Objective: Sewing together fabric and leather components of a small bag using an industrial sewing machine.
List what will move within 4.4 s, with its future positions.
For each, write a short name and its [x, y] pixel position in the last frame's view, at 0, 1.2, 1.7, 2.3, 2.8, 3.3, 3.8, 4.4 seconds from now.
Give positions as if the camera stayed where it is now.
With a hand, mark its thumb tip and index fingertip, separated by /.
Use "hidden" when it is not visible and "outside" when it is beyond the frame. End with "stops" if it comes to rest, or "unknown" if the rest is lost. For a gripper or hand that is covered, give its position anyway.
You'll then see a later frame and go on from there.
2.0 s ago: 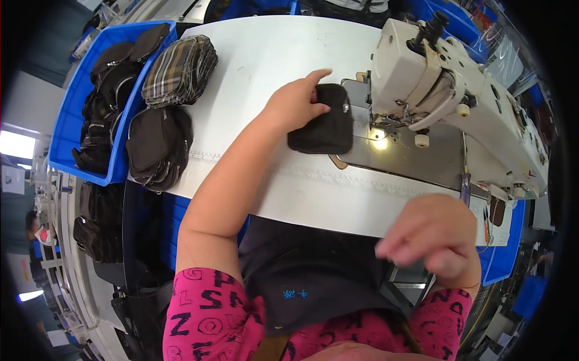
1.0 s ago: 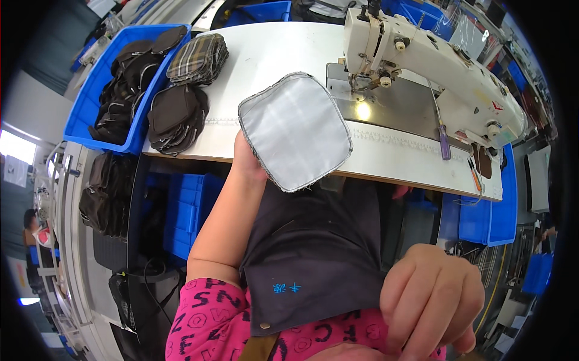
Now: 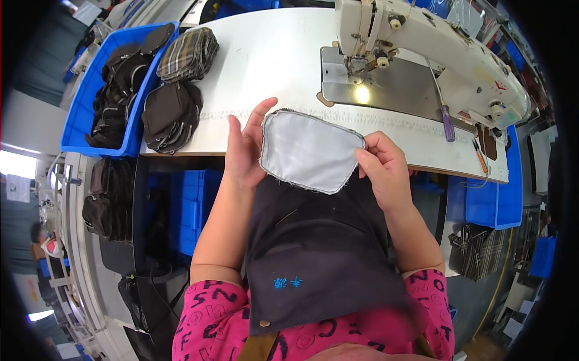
dark brown zip pouch with grey lining: [311, 151] [320, 197] [321, 206] [329, 201] [333, 170] [326, 164] stops
left hand: [237, 116]/[272, 99] [319, 165]/[316, 163] [322, 180]/[321, 175] [328, 189]/[325, 179] [318, 184]/[320, 174] [319, 190]/[321, 186] [319, 191]/[321, 187] [312, 186]/[317, 186]
right hand: [354, 152]/[359, 155] [337, 178]/[335, 174] [339, 181]/[334, 180] [330, 180]/[337, 180] [340, 181]/[343, 176] [343, 187]/[343, 185] [344, 183]/[348, 189] [339, 180]/[342, 178]

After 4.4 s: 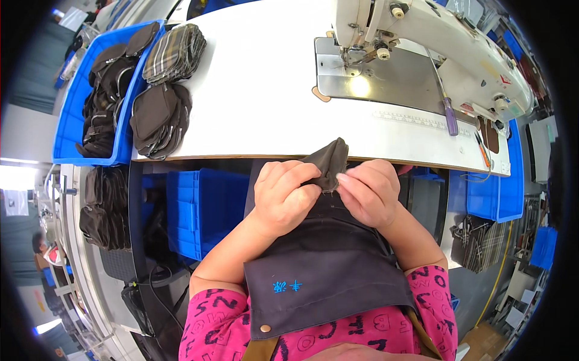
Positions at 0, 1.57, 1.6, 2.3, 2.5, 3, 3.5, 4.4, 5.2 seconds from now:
dark brown zip pouch with grey lining: [327, 165] [334, 205] [334, 205] [330, 205] [331, 209] [345, 220] [346, 222] [323, 189] [317, 190]
left hand: [312, 188]/[317, 190] [323, 186]/[319, 185] [323, 187]/[318, 186] [321, 188]/[315, 188] [322, 189]/[316, 192] [333, 197]/[326, 199] [340, 198]/[334, 200] [304, 163]/[304, 166] [304, 156]/[302, 162]
right hand: [339, 181]/[343, 180] [343, 175]/[341, 184] [343, 174]/[341, 183] [343, 162]/[343, 181] [336, 175]/[343, 186] [371, 183]/[366, 189] [372, 191]/[376, 188] [349, 176]/[348, 174] [346, 151]/[342, 160]

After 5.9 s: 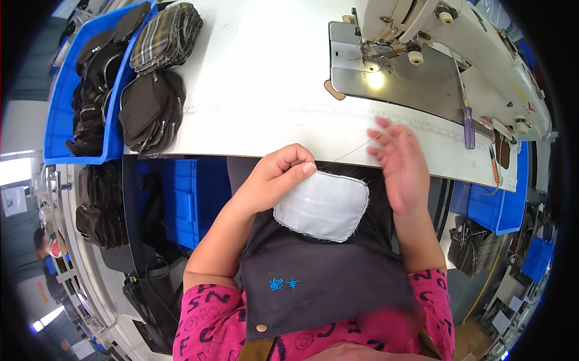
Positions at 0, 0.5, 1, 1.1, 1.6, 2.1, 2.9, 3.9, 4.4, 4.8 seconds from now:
dark brown zip pouch with grey lining: [322, 206] [322, 200] [329, 177] [327, 177] [322, 197] [323, 189] [327, 178] [336, 149] [334, 152] [315, 131]
left hand: [310, 167]/[308, 171] [287, 150]/[313, 159] [300, 195]/[302, 159] [300, 190]/[301, 155] [307, 179]/[318, 165] [302, 170]/[313, 163] [286, 148]/[301, 144] [315, 158]/[309, 151] [298, 139]/[303, 137] [264, 121]/[275, 107]
right hand: [404, 134]/[389, 125] [347, 185]/[350, 182] [361, 169]/[361, 166] [360, 169]/[364, 161] [328, 177]/[314, 160] [338, 174]/[335, 167] [374, 140]/[366, 135] [323, 172]/[326, 166] [383, 139]/[365, 125] [410, 139]/[402, 131]

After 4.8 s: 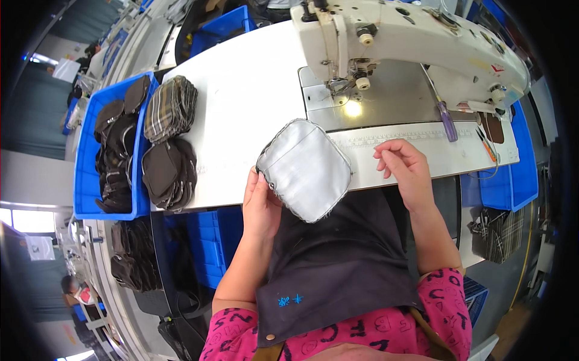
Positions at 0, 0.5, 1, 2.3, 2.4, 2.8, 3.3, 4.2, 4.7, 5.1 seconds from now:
dark brown zip pouch with grey lining: [304, 171] [311, 168] [298, 155] [302, 149] [299, 150] [293, 149] [306, 164] [307, 179] [313, 174] [315, 168]
left hand: [261, 171]/[268, 157] [269, 161]/[277, 145] [261, 140]/[269, 133] [262, 135]/[271, 127] [261, 134]/[271, 125] [257, 134]/[267, 123] [270, 140]/[279, 133] [283, 149]/[293, 144] [280, 148]/[290, 145] [280, 143]/[289, 140]
right hand: [385, 155]/[378, 150] [346, 169]/[334, 149] [362, 141]/[364, 145] [336, 298]/[343, 324] [336, 302]/[370, 336] [340, 299]/[396, 352] [319, 160]/[314, 148] [319, 157]/[321, 166] [348, 134]/[343, 148] [323, 182]/[328, 158]

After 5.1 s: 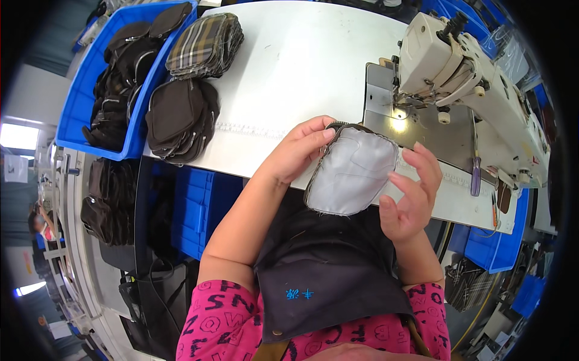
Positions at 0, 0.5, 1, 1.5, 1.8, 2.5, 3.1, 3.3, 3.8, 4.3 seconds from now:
dark brown zip pouch with grey lining: [352, 170] [345, 150] [85, 184] [103, 134] [103, 134] hidden hidden hidden hidden hidden
plaid fabric panel: [200, 44] [200, 44] [200, 44] [200, 44] [200, 44] [214, 39] [261, 23] [360, 141] [361, 149] [358, 148]
left hand: [332, 131]/[341, 131] [318, 114]/[320, 118] [61, 167]/[68, 169] [91, 138]/[85, 142] [184, 56]/[174, 50] [191, 34]/[196, 40] [254, 39]/[254, 50] [342, 163]/[351, 142] [344, 178]/[349, 151] [351, 149]/[345, 113]
right hand: [376, 195]/[390, 173] [405, 157]/[404, 142] [394, 160]/[393, 144] [384, 164]/[384, 153] [379, 165]/[380, 157] [373, 165]/[374, 162] [373, 166]/[375, 164] [376, 165]/[379, 160] [366, 187]/[369, 176] [367, 171]/[376, 139]

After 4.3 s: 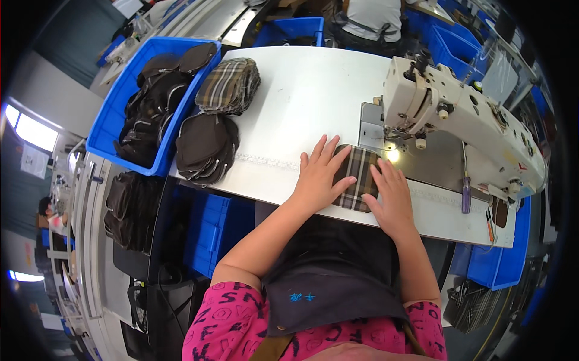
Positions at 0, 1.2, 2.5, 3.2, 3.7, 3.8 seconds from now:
dark brown zippered bag panel: [202, 141] [318, 195] [323, 243] [311, 242] [331, 238] [331, 240]
left hand: [350, 179]/[346, 148] [316, 230]/[322, 230] [322, 235]/[316, 236] [311, 213]/[308, 218] [330, 235]/[327, 231] [331, 234]/[328, 231]
right hand: [365, 198]/[372, 170] [339, 191]/[329, 178] [325, 239]/[327, 237] [332, 247]/[327, 243] [343, 237]/[342, 235] [342, 236]/[342, 234]

